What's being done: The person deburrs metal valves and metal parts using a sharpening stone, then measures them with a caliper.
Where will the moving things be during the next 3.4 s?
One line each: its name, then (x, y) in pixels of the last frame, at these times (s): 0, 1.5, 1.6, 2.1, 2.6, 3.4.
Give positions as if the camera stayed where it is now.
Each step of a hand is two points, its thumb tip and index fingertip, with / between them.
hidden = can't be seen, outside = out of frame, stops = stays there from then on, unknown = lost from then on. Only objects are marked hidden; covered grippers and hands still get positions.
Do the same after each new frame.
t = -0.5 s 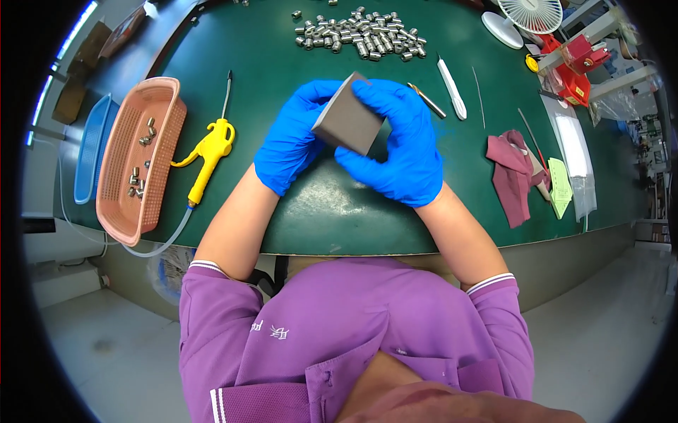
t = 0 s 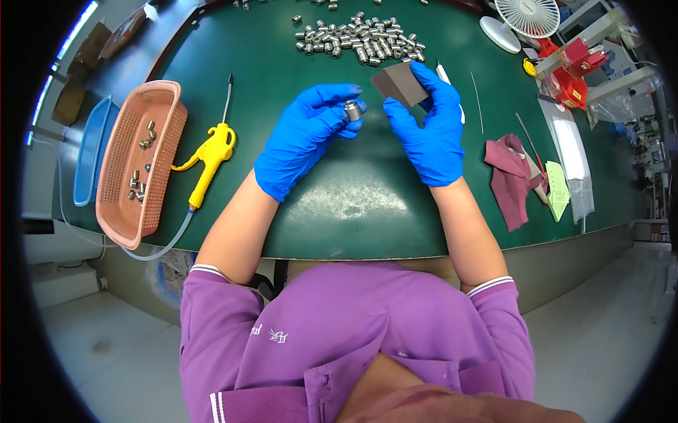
gray-brown sharpening block: (400, 86) (366, 115) (389, 92) (405, 83) (360, 109) (365, 100)
left hand: (346, 111)/(356, 95) (349, 109)/(347, 83) stops
right hand: (379, 112)/(410, 69) (371, 135)/(388, 82) (377, 122)/(401, 74) (389, 109)/(418, 68) (359, 142)/(370, 86) (356, 142)/(372, 85)

